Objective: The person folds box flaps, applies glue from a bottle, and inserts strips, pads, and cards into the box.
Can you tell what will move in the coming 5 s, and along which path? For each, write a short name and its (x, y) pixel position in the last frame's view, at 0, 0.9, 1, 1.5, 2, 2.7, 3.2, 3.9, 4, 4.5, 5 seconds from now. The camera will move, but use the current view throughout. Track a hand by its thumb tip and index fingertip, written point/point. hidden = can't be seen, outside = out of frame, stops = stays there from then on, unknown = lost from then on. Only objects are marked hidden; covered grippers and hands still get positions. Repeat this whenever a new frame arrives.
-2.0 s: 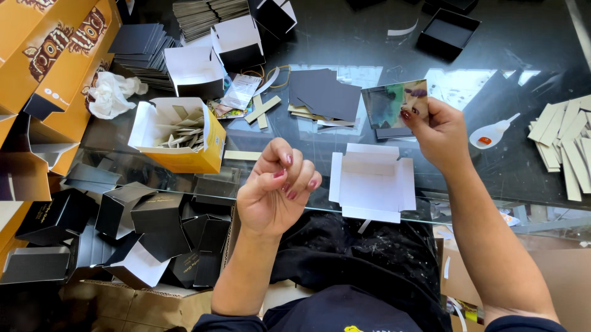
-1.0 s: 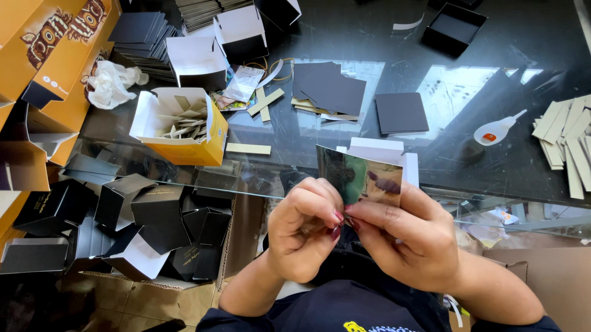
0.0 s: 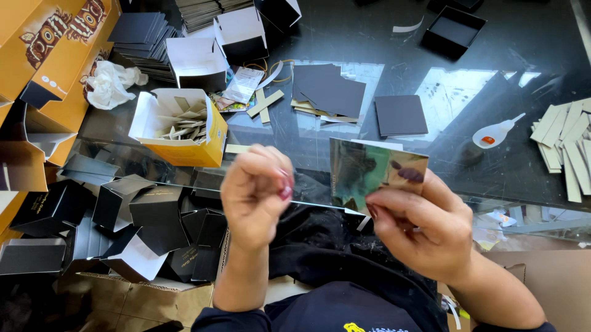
glossy square card with white back: (377, 175) (352, 181) (352, 181) (391, 153) (403, 132) (414, 123) (373, 145) (304, 128) (302, 138) (300, 139) (338, 139)
brown cardboard square pad: hidden hidden hidden hidden hidden (343, 116) (337, 166) hidden hidden hidden hidden
left hand: (286, 189)/(281, 185) (338, 227)/(343, 227) (339, 225)/(344, 227) (258, 102)/(264, 103) (239, 84)/(240, 81) (306, 111)/(315, 105) (318, 137)/(327, 122) (283, 139)/(291, 119) (282, 148)/(293, 125) (286, 156)/(281, 127) (322, 161)/(306, 132)
right hand: (376, 203)/(374, 200) (357, 211)/(353, 212) (357, 212)/(353, 213) (384, 183)/(391, 188) (411, 143)/(457, 96) (453, 131)/(443, 124) (422, 151)/(400, 154) (327, 127)/(318, 76) (321, 129)/(309, 76) (320, 137)/(307, 96) (370, 134)/(359, 134)

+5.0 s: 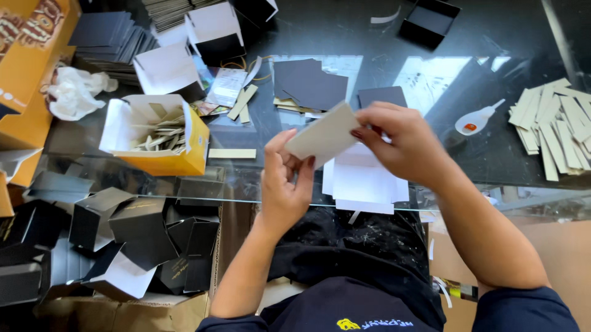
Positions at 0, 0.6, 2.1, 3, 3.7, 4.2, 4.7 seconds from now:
glossy square card with white back: (324, 136) (372, 151) (357, 177) stops
black folding box with white interior and flaps: (365, 178) (365, 178) (391, 174) (363, 170) (374, 168) (374, 170) (364, 172)
beige cardboard strip: hidden hidden (561, 136) (348, 198) hidden hidden hidden
beige cardboard strip: hidden hidden hidden hidden hidden (564, 138) (350, 161)
left hand: (311, 160)/(292, 131) (325, 166)/(312, 143) (343, 223)/(346, 188) (333, 208)/(353, 188) (332, 209)/(337, 206) (330, 208)/(338, 206) (341, 207)/(342, 204)
right hand: (356, 129)/(346, 129) (403, 157)/(397, 132) (558, 147)/(561, 147) (366, 196)/(369, 199) (412, 187)/(409, 162) (583, 162)/(576, 160) (378, 172)/(372, 172)

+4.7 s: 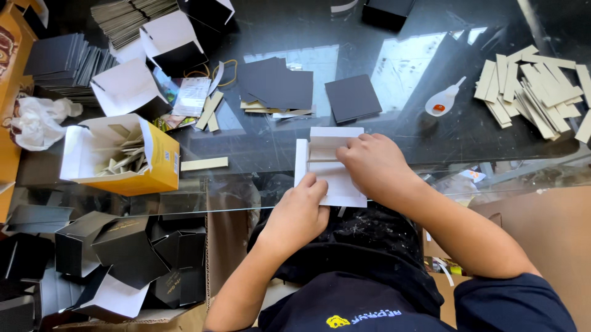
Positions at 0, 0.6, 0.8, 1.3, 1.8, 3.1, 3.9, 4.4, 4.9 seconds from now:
glossy square card with white back: (332, 178) (326, 168) (321, 165) (326, 164) (323, 164) (323, 161) (323, 163) (326, 169) (316, 167)
beige cardboard strip: (326, 156) (330, 140) (332, 139) (340, 147) (339, 146) hidden hidden hidden hidden
beige cardboard strip: hidden hidden hidden hidden (264, 100) (329, 167) (331, 187) hidden hidden
loose pile of dark square cards: (275, 85) (275, 85) (275, 85) (263, 82) (275, 73) (282, 70) stops
left hand: (320, 204)/(320, 201) (330, 215)/(322, 195) (331, 208)/(318, 195) (333, 205)/(317, 192) (332, 205)/(317, 194) (317, 208)/(314, 167) (314, 204)/(322, 188) (315, 202)/(323, 201) (322, 218)/(332, 193)
right hand: (355, 163)/(350, 164) (347, 146)/(343, 123) (348, 150)/(342, 116) (268, 116)/(263, 78) (285, 100)/(276, 96) (351, 164)/(349, 167) (353, 210)/(351, 186) (362, 190)/(362, 188) (346, 197)/(329, 187)

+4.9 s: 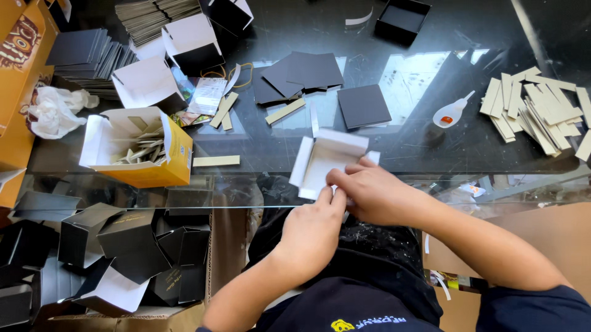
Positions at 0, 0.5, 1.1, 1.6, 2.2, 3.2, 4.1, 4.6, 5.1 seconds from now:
glossy square card with white back: (325, 169) (311, 180) (320, 173) (316, 170) (313, 176) (322, 162) hidden hidden (323, 150)
black folding box with white interior and flaps: (331, 167) (314, 177) (321, 171) (319, 173) (318, 174) (321, 157) (328, 154) (331, 159) (324, 152)
beige cardboard strip: (285, 112) (284, 113) (317, 108) (321, 181) (324, 198) hidden hidden hidden hidden
left hand: (327, 220)/(338, 196) (274, 216)/(289, 183) (313, 212)/(308, 166) (308, 214)/(307, 167) (306, 215)/(313, 201) (320, 209)/(307, 177) (299, 179)/(297, 147) (306, 174)/(301, 160) (306, 164)/(294, 141)
right hand: (352, 200)/(336, 189) (298, 113)/(294, 105) (330, 110)/(329, 111) (340, 175)/(337, 180) (337, 189)/(336, 194) (349, 181)/(353, 184) (315, 210)/(315, 177) (345, 168)/(351, 122) (341, 176)/(367, 102)

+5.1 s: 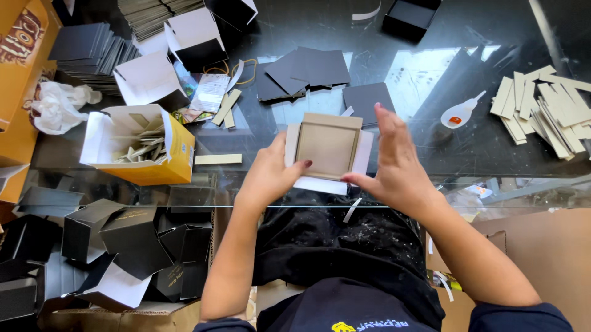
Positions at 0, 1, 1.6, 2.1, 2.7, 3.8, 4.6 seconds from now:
glossy square card with white back: (327, 150) (315, 185) (300, 173) (304, 175) (312, 174) (312, 159) (311, 156)
black folding box with white interior and flaps: (328, 152) (313, 179) (303, 171) (307, 174) (312, 171) (313, 155) (312, 154)
left hand: (309, 164)/(298, 140) (273, 162)/(275, 144) (268, 166)/(278, 153) (309, 221)/(305, 193) (303, 208)/(305, 207) (298, 191)/(306, 185) (304, 182)/(308, 184)
right hand: (345, 177)/(373, 102) (320, 172)/(307, 168) (334, 176)/(322, 179) (330, 191)/(330, 192) (343, 197)/(345, 197) (342, 178)/(338, 176) (333, 168)/(323, 165)

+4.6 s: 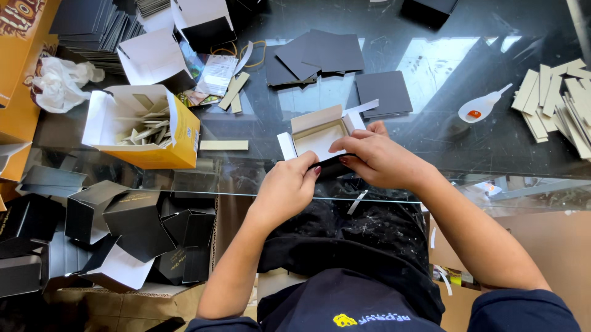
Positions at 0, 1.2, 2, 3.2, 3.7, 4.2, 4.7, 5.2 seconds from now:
glossy square card with white back: (320, 144) (322, 143) (324, 138) (324, 144) (335, 152) (337, 141) stops
black folding box with white interior and flaps: (322, 142) (323, 142) (324, 136) (322, 140) (335, 151) (339, 141) stops
left hand: (313, 170)/(317, 173) (316, 169)/(315, 174) (337, 166)/(343, 167) (314, 182)/(315, 178) (331, 195)/(321, 181) (331, 172)/(333, 164) (329, 170)/(331, 168) (328, 172)/(322, 176)
right hand: (343, 157)/(333, 153) (344, 171)/(342, 158) (344, 172)/(356, 163) (346, 169)/(352, 165) (367, 182)/(359, 169) (361, 152)/(354, 147) (347, 166)/(346, 150) (331, 178)/(334, 165)

